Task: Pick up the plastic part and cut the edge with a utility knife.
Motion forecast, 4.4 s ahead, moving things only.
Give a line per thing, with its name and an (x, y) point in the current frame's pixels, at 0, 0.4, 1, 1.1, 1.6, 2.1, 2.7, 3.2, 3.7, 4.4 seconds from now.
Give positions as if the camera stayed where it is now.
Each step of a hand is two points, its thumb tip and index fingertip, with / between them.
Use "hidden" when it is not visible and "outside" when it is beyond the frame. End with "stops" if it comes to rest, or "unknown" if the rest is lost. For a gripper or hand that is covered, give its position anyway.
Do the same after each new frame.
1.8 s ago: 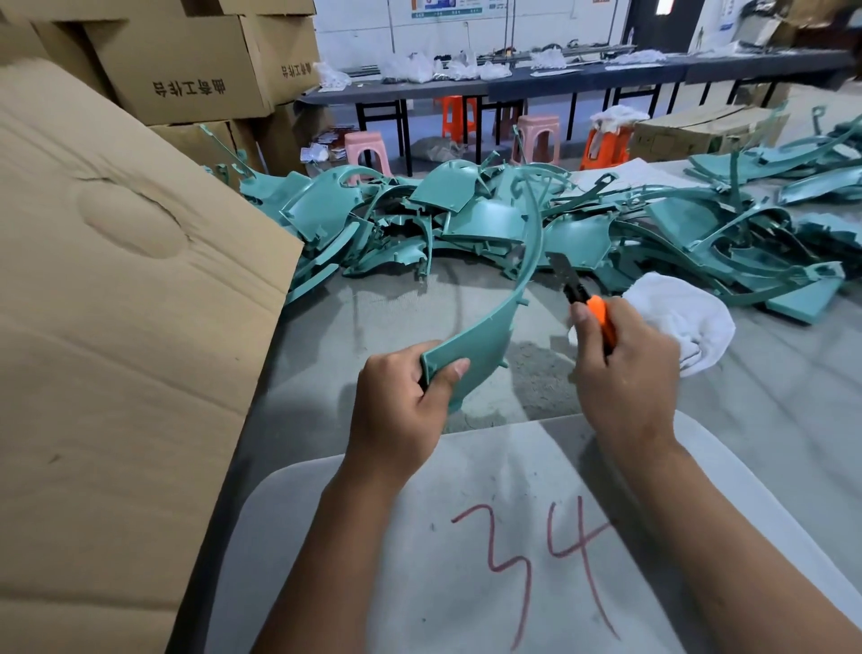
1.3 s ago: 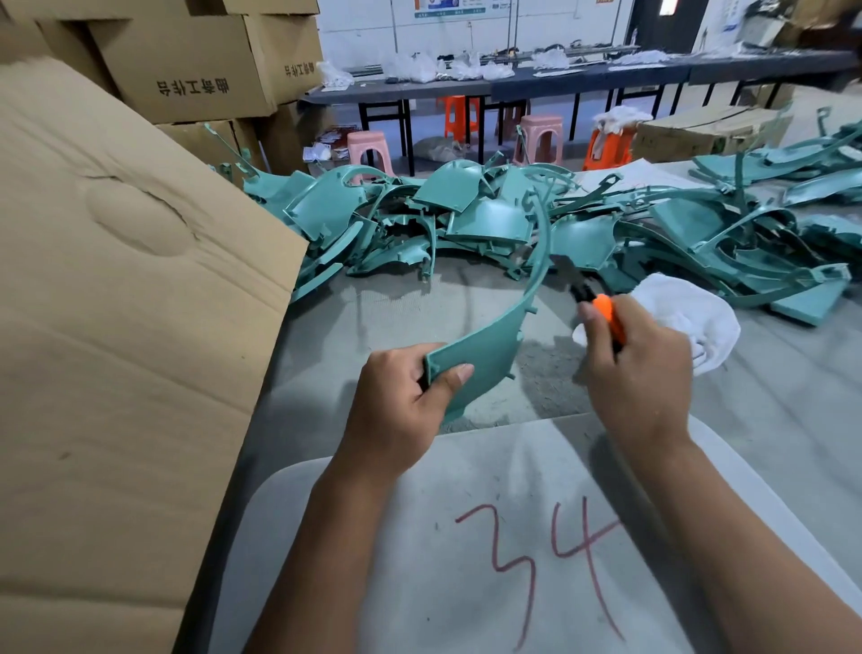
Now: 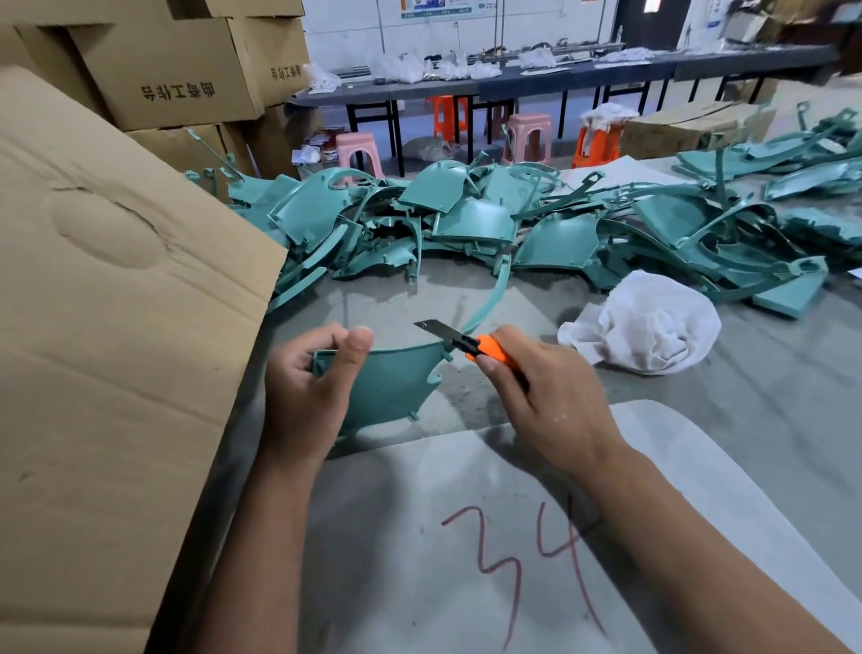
teal curved plastic part: (397, 375) (393, 398) (386, 385) (390, 381) (387, 383) (387, 387) (381, 377) (381, 364) (432, 351) (534, 341)
orange utility knife: (493, 352) (594, 328) (575, 313) (552, 325) (536, 336) (578, 313) (453, 378) (477, 363) (510, 340) (506, 288)
left hand: (362, 325)/(356, 366) (339, 330)/(329, 377) (321, 328)/(310, 373) (324, 322)/(312, 364) (326, 323)/(316, 369) (325, 326)/(310, 370) (329, 313)/(316, 372) (372, 350)/(342, 329) (423, 361)/(440, 378) (542, 401)/(503, 333)
right hand: (483, 353)/(506, 372) (586, 321)/(596, 344) (563, 311)/(575, 341) (542, 322)/(561, 352) (524, 331)/(542, 359) (571, 309)/(580, 338) (440, 385)/(468, 400) (465, 361)/(477, 383) (501, 335)/(520, 362) (540, 344)/(516, 368)

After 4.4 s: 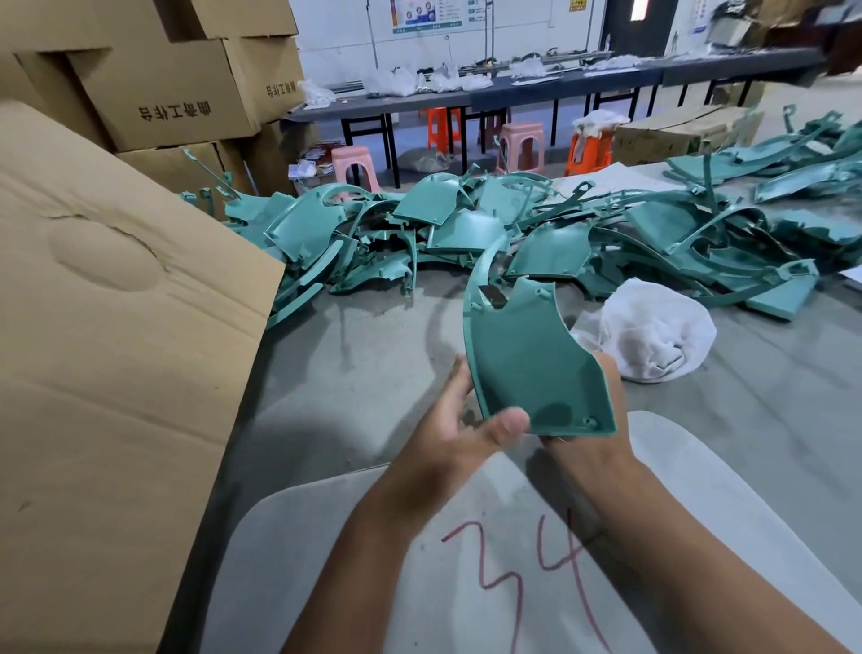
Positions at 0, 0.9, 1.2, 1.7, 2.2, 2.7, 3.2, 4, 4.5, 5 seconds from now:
teal curved plastic part: (528, 353) (425, 385) (421, 385) (419, 401) (404, 405) (410, 407) (388, 391) (377, 401) (383, 419) (390, 404)
orange utility knife: (498, 301) (504, 355) (505, 353) (483, 365) (478, 367) (467, 362) (446, 390) (410, 429) (422, 416) (417, 424)
left hand: (536, 414)/(497, 345) (412, 361)/(419, 346) (403, 362)/(415, 342) (411, 365)/(434, 371) (391, 355)/(416, 373) (414, 357)/(424, 382) (364, 357)/(390, 365) (368, 373)/(355, 377) (373, 374)/(359, 382) (387, 367)/(384, 370)
right hand: (534, 356)/(512, 380) (489, 352)/(513, 383) (489, 350)/(514, 382) (471, 360)/(498, 397) (463, 366)/(489, 397) (460, 360)/(483, 387) (434, 386)/(467, 421) (392, 431)/(433, 450) (410, 419)/(444, 442) (406, 427)/(439, 445)

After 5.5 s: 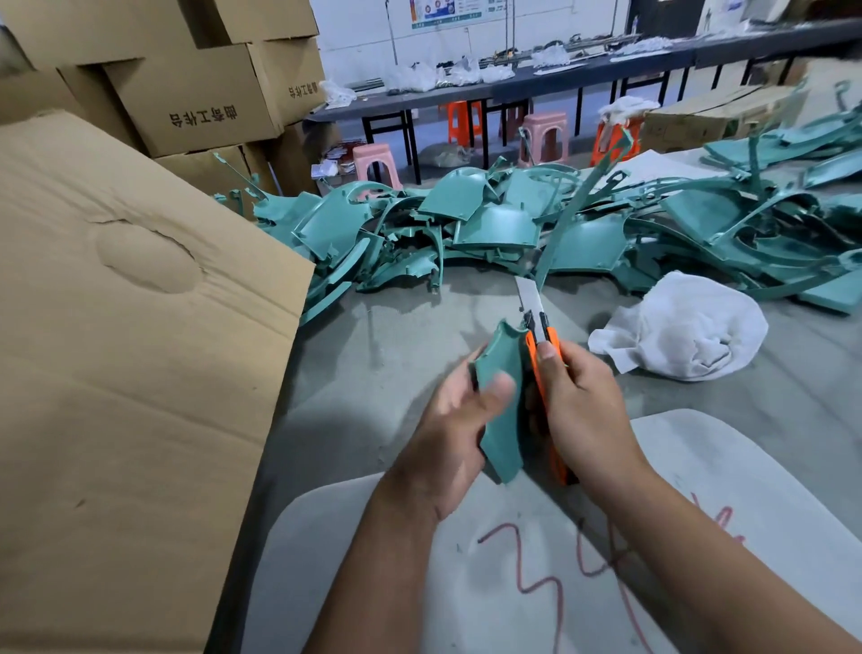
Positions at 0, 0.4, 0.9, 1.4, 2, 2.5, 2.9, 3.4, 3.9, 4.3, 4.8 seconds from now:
teal curved plastic part: (504, 378) (489, 391) (485, 397) (478, 399) (460, 432) (464, 363) (445, 359) (431, 365) (434, 369) (434, 385) (433, 393)
orange utility knife: (544, 361) (545, 360) (544, 371) (535, 380) (561, 364) (552, 367) (539, 369) (600, 352) (540, 368) (580, 348) (515, 388)
left hand: (505, 360)/(521, 350) (461, 381)/(471, 365) (455, 389)/(469, 382) (446, 391)/(460, 388) (432, 431)/(440, 426) (433, 357)/(430, 353) (455, 397)/(448, 390) (438, 396)/(430, 390) (440, 394)/(435, 390) (429, 399)/(416, 396) (425, 401)/(410, 396)
right hand: (543, 341)/(539, 384) (537, 362)/(564, 380) (534, 374)/(562, 395) (528, 378)/(557, 398) (551, 364)/(578, 385) (556, 363)/(570, 381) (543, 372)/(550, 382) (613, 362)/(598, 340) (544, 376)/(540, 368) (598, 360)/(582, 338) (519, 383)/(502, 376)

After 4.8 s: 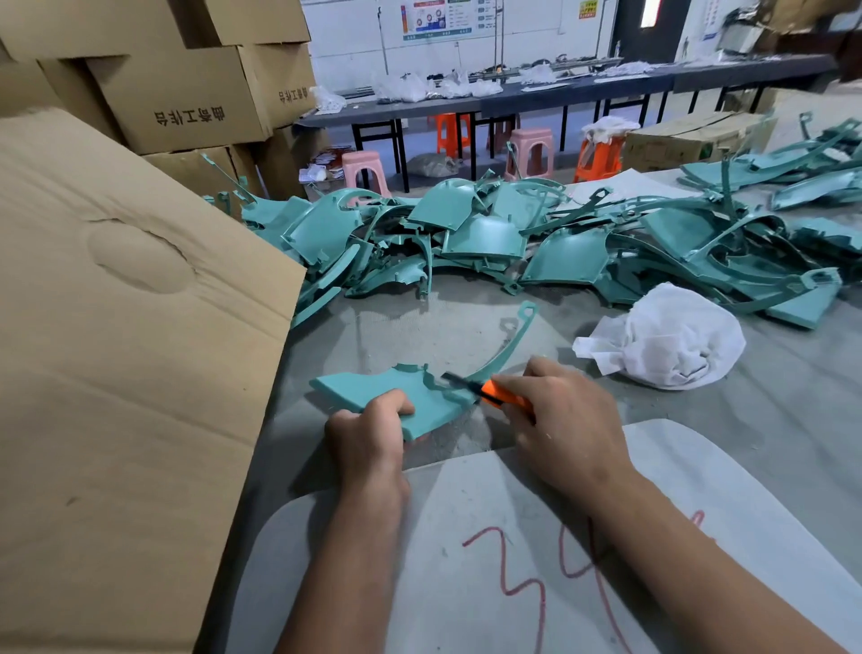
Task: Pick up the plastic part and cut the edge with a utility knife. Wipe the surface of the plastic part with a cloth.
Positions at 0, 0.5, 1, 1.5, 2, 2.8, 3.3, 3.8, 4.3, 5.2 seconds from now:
teal curved plastic part: (420, 398) (422, 397) (376, 355) (404, 352) (527, 381) (451, 355) (497, 401) (456, 363) (441, 356) (467, 399)
orange utility knife: (501, 394) (500, 395) (622, 435) stops
white cloth: (669, 338) (669, 338) (669, 338) (608, 311) (621, 325) (618, 320) (600, 385) (557, 364) (516, 372) (535, 368)
left hand: (412, 406)/(397, 400) (413, 406)/(402, 402) (391, 384)/(352, 373) (409, 385)/(388, 358) (510, 411)/(497, 346) (427, 384)/(441, 366) (463, 397)/(463, 363) (426, 370)/(414, 337) (414, 372)/(415, 355) (466, 400)/(461, 378)
right hand: (504, 390)/(488, 382) (495, 397)/(487, 383) (575, 340)/(588, 333) (607, 320)/(612, 319) (593, 306)/(564, 328) (602, 324)/(586, 345) (530, 396)/(561, 409) (498, 362)/(528, 395) (496, 394)/(497, 424) (518, 352)/(516, 383)

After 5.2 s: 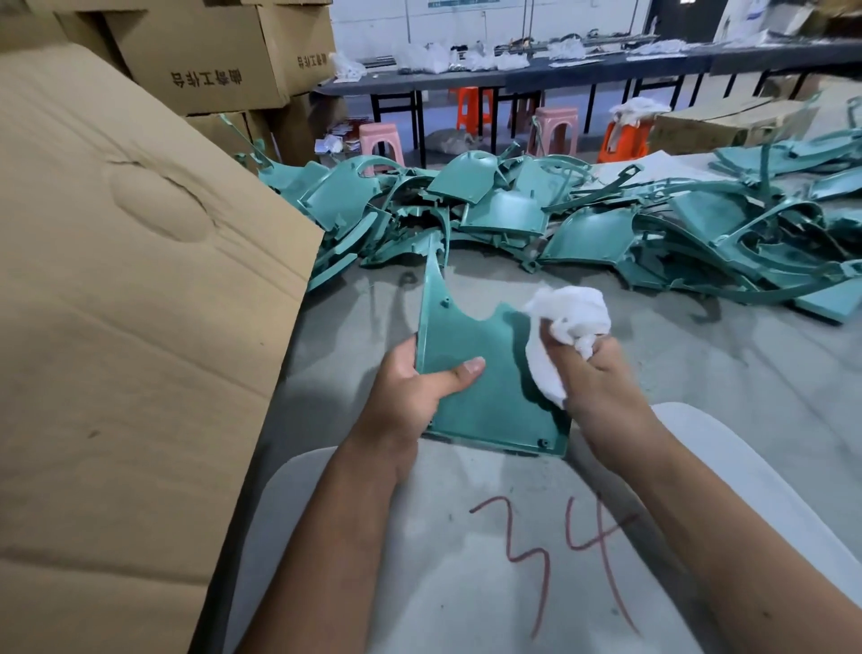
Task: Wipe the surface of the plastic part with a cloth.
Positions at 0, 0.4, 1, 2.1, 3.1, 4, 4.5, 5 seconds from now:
teal curved plastic part: (482, 371) (439, 342) (442, 332) (493, 303) (528, 296) (491, 367) (458, 340) (362, 341)
white cloth: (564, 333) (528, 341) (559, 328) (646, 312) (623, 324) (592, 310) (531, 342) (466, 426)
left hand: (481, 372)/(477, 350) (448, 348)/(438, 328) (446, 335)/(432, 313) (470, 348)/(468, 331) (525, 377)/(524, 339) (471, 349)/(473, 337) (433, 343)/(432, 328) (330, 344)/(316, 358)
right hand: (537, 325)/(534, 357) (516, 372)/(508, 372) (537, 351)/(535, 373) (627, 292)/(600, 303) (582, 318)/(578, 332) (552, 323)/(546, 319) (502, 360)/(506, 374) (471, 442)/(474, 447)

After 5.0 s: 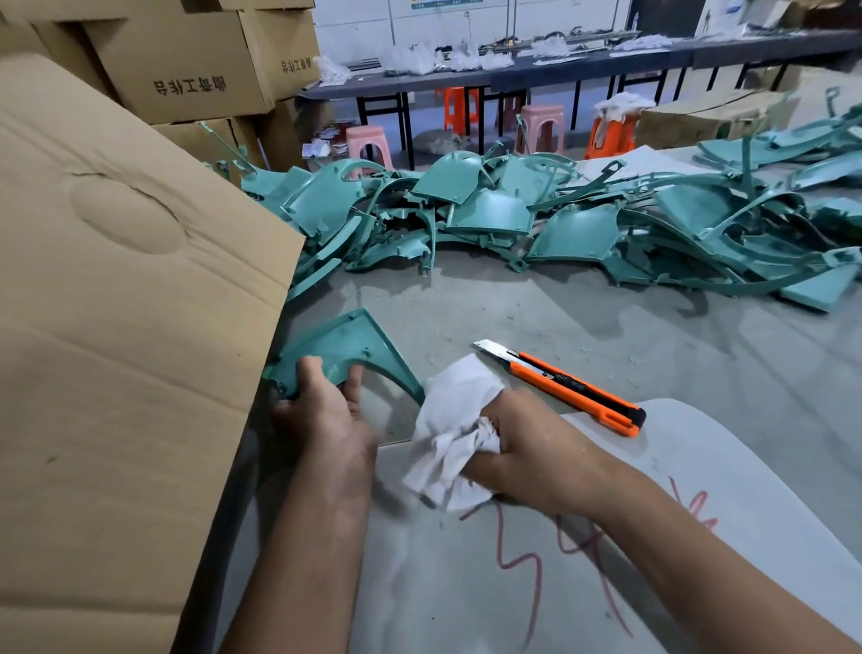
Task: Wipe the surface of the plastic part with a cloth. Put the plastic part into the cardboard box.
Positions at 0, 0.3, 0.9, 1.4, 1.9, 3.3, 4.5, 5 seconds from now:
teal curved plastic part: (347, 348) (363, 337) (438, 310) (447, 314) (383, 326) (341, 318) (439, 313) (483, 168)
white cloth: (453, 432) (495, 372) (533, 368) (523, 385) (540, 356) (551, 326) (632, 286) (543, 337)
left hand: (314, 352)/(301, 367) (357, 350)/(339, 353) (423, 341)/(433, 315) (425, 337)/(443, 325) (368, 347)/(370, 348) (339, 336)/(331, 337) (413, 343)/(408, 326) (459, 174)/(445, 173)
right hand: (459, 448)/(461, 452) (494, 397)/(474, 400) (507, 392)/(502, 404) (498, 381)/(489, 391) (517, 399)/(512, 407) (532, 333)/(538, 358) (651, 276)/(637, 286) (578, 280)/(562, 301)

